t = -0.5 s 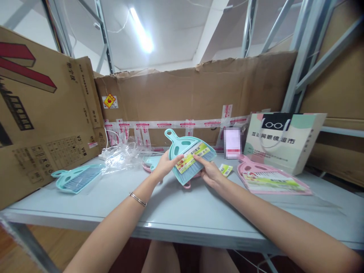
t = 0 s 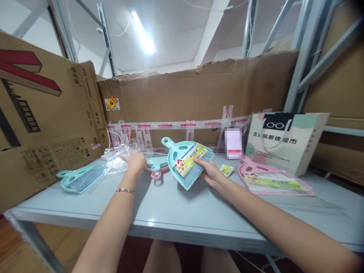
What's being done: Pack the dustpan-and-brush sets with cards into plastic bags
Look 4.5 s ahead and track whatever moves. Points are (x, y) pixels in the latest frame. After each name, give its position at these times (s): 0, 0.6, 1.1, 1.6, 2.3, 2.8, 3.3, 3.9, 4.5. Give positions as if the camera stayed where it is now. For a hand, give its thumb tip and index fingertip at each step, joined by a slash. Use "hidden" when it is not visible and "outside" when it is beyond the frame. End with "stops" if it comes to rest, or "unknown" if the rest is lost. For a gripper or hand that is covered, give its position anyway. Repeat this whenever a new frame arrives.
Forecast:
teal dustpan and brush set with card: (188, 161) (192, 155) (193, 153) (188, 158) (184, 159) (185, 154) (186, 150) (185, 145) (185, 148)
clear plastic bag: (129, 157) (170, 138) (180, 138) (184, 151) (183, 157) (183, 154) (184, 150) (184, 145) (183, 149)
left hand: (143, 160)/(145, 158) (171, 154)/(179, 147) (172, 146)/(163, 140) (182, 162)/(179, 150) (175, 155)/(176, 156) (176, 156)/(171, 160) (176, 163)/(177, 145) (176, 153)/(171, 155) (172, 153)/(171, 153)
right hand: (192, 159)/(193, 156) (196, 155)/(196, 152) (199, 152)/(200, 150) (202, 152)/(205, 151) (200, 161)/(197, 157) (199, 158)/(201, 161) (202, 154)/(206, 159) (198, 159)/(202, 142) (196, 157)/(196, 158)

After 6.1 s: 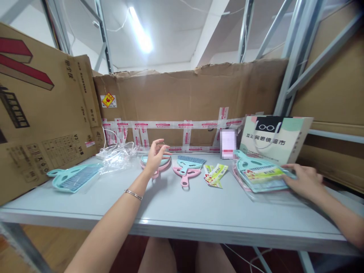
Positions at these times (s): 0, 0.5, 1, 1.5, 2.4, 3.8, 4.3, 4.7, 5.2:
teal dustpan: (159, 161) (159, 161) (159, 161) (159, 161) (162, 161) (178, 164) (177, 171) (181, 173) (187, 176)
teal hand brush: (191, 162) (191, 162) (191, 162) (191, 162) (191, 162) hidden (206, 146) (187, 169) (185, 171)
left hand: (166, 145)/(164, 141) (145, 154)/(146, 144) (144, 158)/(136, 159) (148, 154)/(146, 156) (155, 169)/(158, 165) (170, 150)/(171, 149) (172, 154)/(175, 152) unknown
right hand: (282, 172)/(280, 168) (244, 150)/(241, 143) (209, 154)/(206, 153) (207, 155)/(205, 155) (200, 163)/(196, 162) unknown

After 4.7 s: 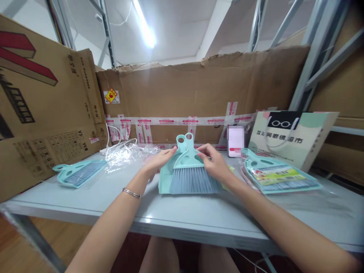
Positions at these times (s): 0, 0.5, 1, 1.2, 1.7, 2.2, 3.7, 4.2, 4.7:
teal dustpan: (185, 172) (191, 175) (191, 175) (190, 176) (183, 170) (182, 170) (184, 148) (195, 145) (187, 153)
teal hand brush: (192, 168) (190, 171) (189, 171) (189, 172) (182, 168) (181, 168) (183, 146) (194, 143) (185, 151)
yellow-green label card: (219, 178) (219, 178) (219, 178) (219, 178) (219, 178) (223, 154) (188, 148) (199, 144) (190, 151)
clear plastic bag: hidden hidden hidden hidden (131, 156) (131, 156) (131, 156) (124, 156) (144, 145)
right hand: (200, 152)/(199, 152) (188, 151)/(189, 147) (182, 151)/(187, 155) (181, 151)/(186, 156) (219, 166)/(219, 160) (220, 151)/(224, 149) (191, 151)/(192, 147) (201, 149)/(202, 141) (194, 154)/(194, 147)

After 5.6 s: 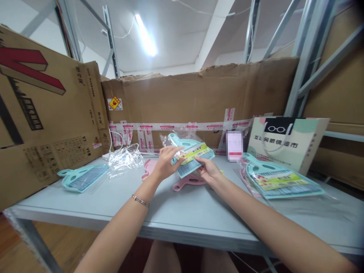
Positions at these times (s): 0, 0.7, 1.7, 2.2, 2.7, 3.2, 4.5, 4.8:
teal dustpan: (191, 154) (187, 157) (184, 157) (186, 155) (187, 150) (186, 148) hidden (269, 172)
teal hand brush: (190, 152) (186, 155) (183, 155) (185, 154) (186, 149) (185, 146) hidden (268, 170)
yellow-green label card: (193, 153) (189, 160) (185, 157) (187, 155) (188, 152) (187, 154) hidden (277, 179)
clear plastic bag: (172, 144) (181, 147) (183, 156) (185, 157) (186, 153) (184, 149) hidden (271, 176)
left hand: (182, 157)/(181, 149) (182, 163)/(179, 154) (175, 163)/(174, 160) (174, 155)/(174, 158) (177, 157)/(178, 154) (173, 158)/(170, 146) (177, 154)/(177, 155) (176, 156)/(176, 157)
right hand: (194, 158)/(194, 154) (199, 155)/(200, 155) (199, 163)/(199, 159) (200, 162)/(200, 159) (200, 157)/(202, 153) (198, 161)/(199, 153) unknown

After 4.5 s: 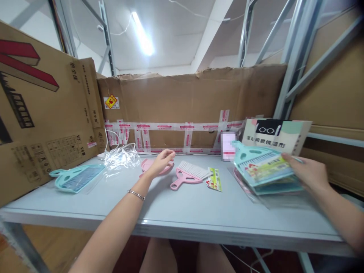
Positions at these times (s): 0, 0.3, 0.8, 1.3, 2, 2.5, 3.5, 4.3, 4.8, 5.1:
pink dustpan: (154, 166) (154, 166) (154, 165) (216, 175) (182, 148) (157, 140) (195, 175) (195, 174) (191, 177) (192, 179)
left hand: (175, 153)/(175, 154) (174, 155)/(174, 156) (168, 167)/(169, 168) (185, 165)/(190, 171) (164, 147)/(166, 145) (144, 144)/(138, 137) (184, 158)/(187, 154) (186, 160)/(188, 156) (184, 155)/(183, 164) (184, 157)/(183, 158)

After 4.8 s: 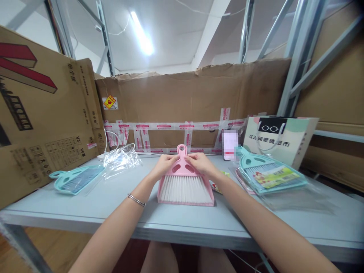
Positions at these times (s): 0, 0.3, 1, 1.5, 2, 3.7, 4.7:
pink dustpan: (185, 182) (185, 183) (184, 183) (185, 184) (186, 182) (181, 156) (190, 155)
pink hand brush: (184, 177) (183, 179) (183, 178) (184, 179) (185, 178) (180, 153) (188, 153)
yellow-green label card: (220, 181) (220, 181) (220, 181) (220, 181) (220, 181) (183, 161) (194, 157)
clear plastic bag: (122, 162) (122, 162) (122, 162) (122, 162) (122, 162) (122, 162) (137, 162)
left hand: (182, 156)/(182, 165) (182, 158)/(182, 159) (182, 158)/(181, 160) (184, 158)/(183, 158) (185, 165)/(185, 162) unknown
right hand: (182, 157)/(188, 165) (181, 158)/(184, 165) (182, 158)/(182, 166) (183, 159)/(183, 167) (184, 157)/(185, 163) (190, 157)/(197, 157) (192, 158)/(194, 155)

